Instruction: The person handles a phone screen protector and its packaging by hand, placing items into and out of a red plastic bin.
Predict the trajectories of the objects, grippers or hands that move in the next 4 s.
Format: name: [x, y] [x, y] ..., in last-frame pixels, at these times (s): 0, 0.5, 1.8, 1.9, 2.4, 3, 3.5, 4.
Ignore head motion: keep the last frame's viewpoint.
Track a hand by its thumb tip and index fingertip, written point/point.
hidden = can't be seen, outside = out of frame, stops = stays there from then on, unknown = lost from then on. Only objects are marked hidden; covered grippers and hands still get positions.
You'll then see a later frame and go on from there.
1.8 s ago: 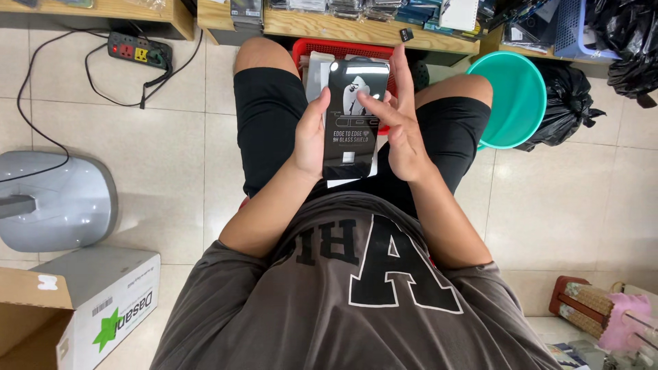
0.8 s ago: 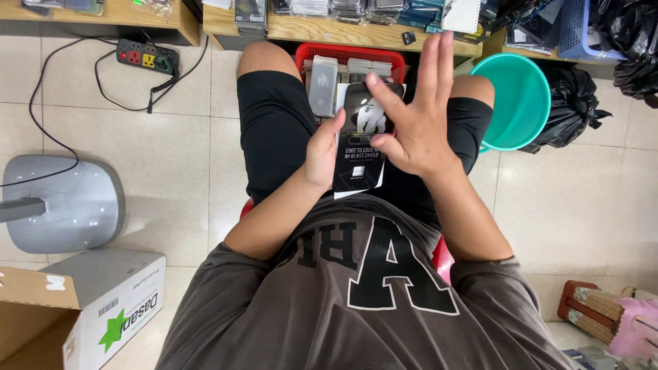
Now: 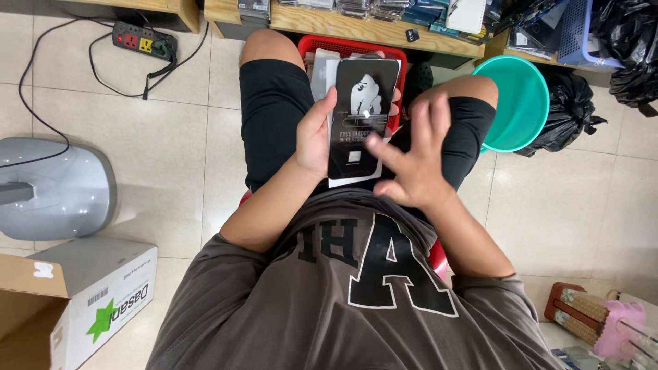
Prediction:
black glass screen protector with gorilla print: [362, 118] [364, 134] [351, 112] [353, 112] [341, 102] [360, 117] [369, 134] [370, 127]
white paper sleeve: [356, 125] [357, 140] [340, 119] [342, 118] [332, 113] [350, 125] [360, 140] [358, 139]
left hand: [336, 88]/[381, 87] [351, 106]/[385, 96] [317, 83]/[366, 61] [317, 81]/[363, 55] [304, 74]/[365, 63] [330, 89]/[386, 85] [346, 102]/[394, 99] [345, 99]/[392, 94]
right hand: [374, 196]/[363, 142] [358, 165]/[353, 97] [380, 177]/[364, 127] [374, 178]/[364, 126] [373, 184]/[367, 134] [390, 166]/[383, 110] [375, 176]/[362, 112] [359, 185]/[349, 119]

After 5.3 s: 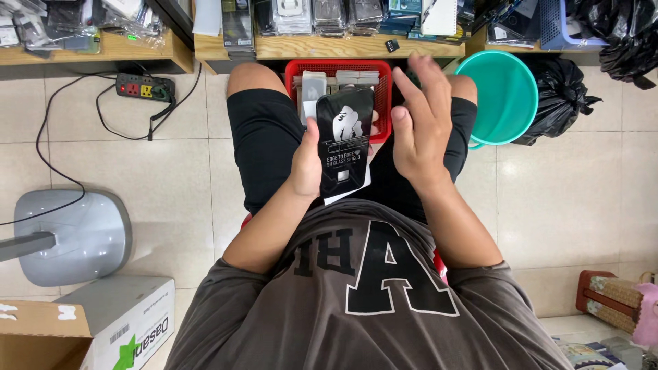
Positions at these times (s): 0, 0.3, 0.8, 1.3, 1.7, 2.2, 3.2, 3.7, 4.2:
black glass screen protector with gorilla print: [344, 142] [341, 133] [346, 138] [347, 139] [355, 136] [346, 109] [356, 133] [356, 113] [419, 87]
white paper sleeve: [341, 150] [336, 143] [341, 146] [342, 147] [350, 144] [336, 119] [349, 141] [334, 103] [306, 104]
left hand: [312, 119]/[359, 111] [312, 97]/[362, 101] [316, 113]/[351, 104] [318, 108]/[368, 109] [334, 103]/[362, 91] [314, 71]/[367, 77] [328, 100]/[377, 99] [339, 92]/[342, 63] [290, 81]/[311, 69]
right hand: [397, 109]/[393, 74] [400, 107]/[394, 121] [375, 128]/[385, 71] [388, 118]/[389, 59] [372, 137]/[367, 74] [332, 193]/[319, 144] [401, 105]/[399, 43] [341, 135]/[382, 60] [451, 88]/[410, 46]

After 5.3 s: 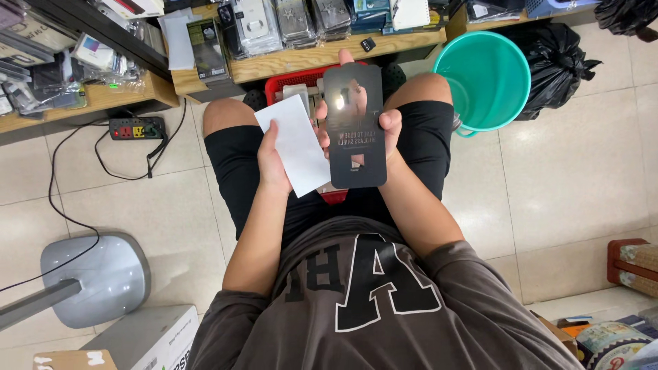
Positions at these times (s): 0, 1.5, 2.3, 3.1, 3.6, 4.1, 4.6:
black glass screen protector with gorilla print: [356, 125] [343, 127] [341, 137] [341, 166] [331, 161] [346, 154] [391, 70]
white paper sleeve: [296, 144] [298, 145] [295, 146] [298, 149] [295, 148] [299, 142] [308, 122]
left hand: [274, 122]/[311, 122] [278, 120]/[298, 113] [279, 120]/[311, 117] [274, 120]/[312, 139] [279, 123]/[304, 112] [286, 125]/[305, 124] [309, 126]/[312, 132]
right hand: [379, 116]/[343, 55] [378, 110]/[338, 92] [374, 116]/[333, 75] [382, 179]/[324, 95] [373, 157]/[322, 122] [375, 152]/[342, 85] [390, 73]/[451, 12]

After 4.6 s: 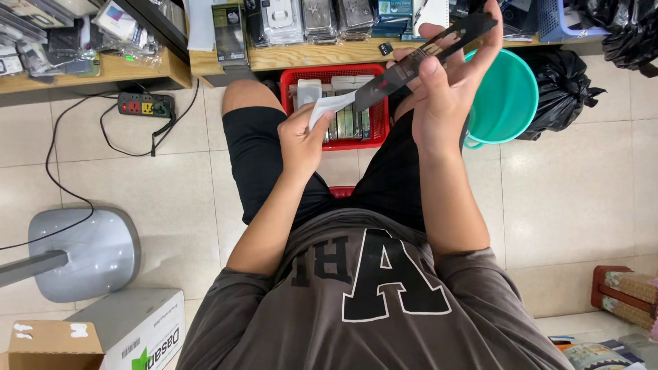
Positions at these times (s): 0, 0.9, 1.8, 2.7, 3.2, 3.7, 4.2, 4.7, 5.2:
black glass screen protector with gorilla print: [422, 62] [352, 86] hidden hidden hidden hidden hidden hidden hidden
white paper sleeve: [329, 107] [341, 137] [328, 80] [313, 110] hidden hidden hidden hidden hidden
stack of white sleeved screen protectors: [307, 92] [307, 92] [307, 92] [304, 80] [314, 65] outside outside outside outside
left hand: [330, 111]/[332, 118] [341, 121]/[346, 122] [293, 40]/[293, 44] [276, 14]/[279, 9] [281, 23]/[286, 21] [299, 23]/[285, 3] [321, 21]/[316, 25] stops
right hand: [423, 62]/[484, 13] [373, 49]/[365, 34] [346, 92]/[348, 97] [314, 120]/[329, 106] [306, 116]/[337, 92] [289, 48]/outside [319, 52]/[329, 44] [337, 32]/[341, 32] [333, 36]/[334, 35]

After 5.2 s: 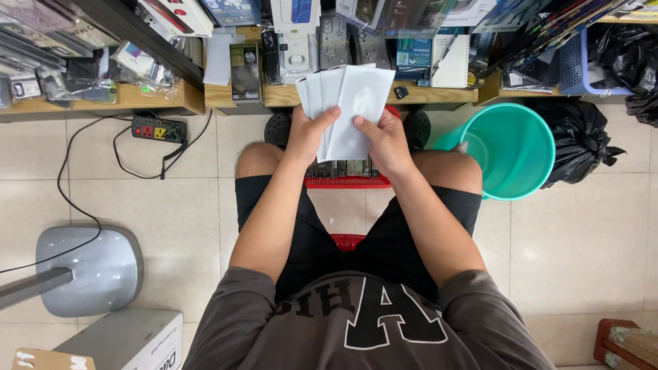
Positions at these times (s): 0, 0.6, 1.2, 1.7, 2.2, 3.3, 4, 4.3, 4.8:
stack of white sleeved screen protectors: [344, 109] [327, 139] [344, 118] [424, 74] [423, 72] [412, 153] [367, 162] [367, 154] [311, 182]
glossy green screen protector box: [324, 168] [324, 168] [324, 168] [315, 127] [343, 124] [326, 198] [308, 218] [305, 217] [292, 214]
left hand: [345, 103]/[339, 102] [326, 145]/[326, 138] [278, 129]/[258, 91] [335, 138]/[312, 120] [343, 145]/[333, 109] [310, 194]/[324, 178] [309, 205]/[302, 186] [308, 204]/[297, 181] [304, 200]/[275, 180]
right hand: [352, 112]/[354, 108] [325, 149]/[323, 141] [330, 133]/[335, 114] [406, 77]/[412, 79] [414, 75]/[420, 70] [438, 155]/[413, 142] [371, 180]/[358, 170] [371, 173]/[358, 175] [324, 196]/[333, 181]

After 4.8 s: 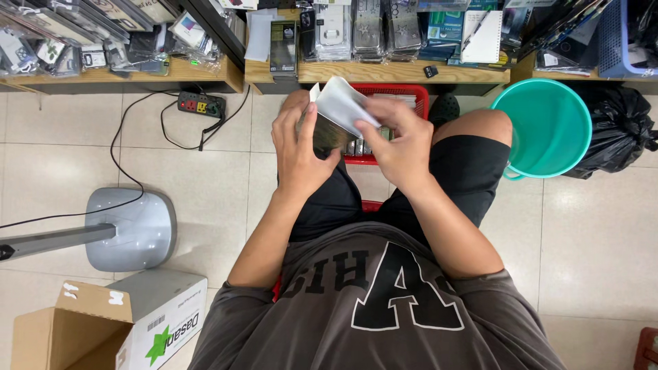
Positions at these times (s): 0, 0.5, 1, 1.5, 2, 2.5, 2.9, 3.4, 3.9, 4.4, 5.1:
stack of white sleeved screen protectors: [347, 107] [317, 124] [303, 152] [317, 144] hidden hidden hidden hidden hidden hidden hidden
glossy green screen protector box: [329, 128] [321, 135] [314, 154] [317, 149] [317, 150] [320, 149] [317, 151] [314, 154] [316, 147] [332, 136] [361, 81]
left hand: [337, 142]/[315, 102] [334, 147]/[301, 111] [336, 171]/[284, 145] [332, 169]/[293, 138] [308, 155]/[287, 129] [304, 143]/[310, 135] [305, 143]/[306, 134] [301, 152]/[303, 142] [310, 147]/[310, 139] [314, 105]/[310, 94] [348, 33]/[347, 25]
right hand: [358, 121]/[368, 103] [328, 146]/[324, 135] [322, 175]/[311, 174] [336, 159]/[350, 145] [341, 151]/[353, 134] [344, 140]/[342, 134] [343, 139]/[339, 136] [343, 140]/[339, 139] [333, 144]/[336, 136] [336, 162]/[344, 124] [362, 135]/[389, 76]

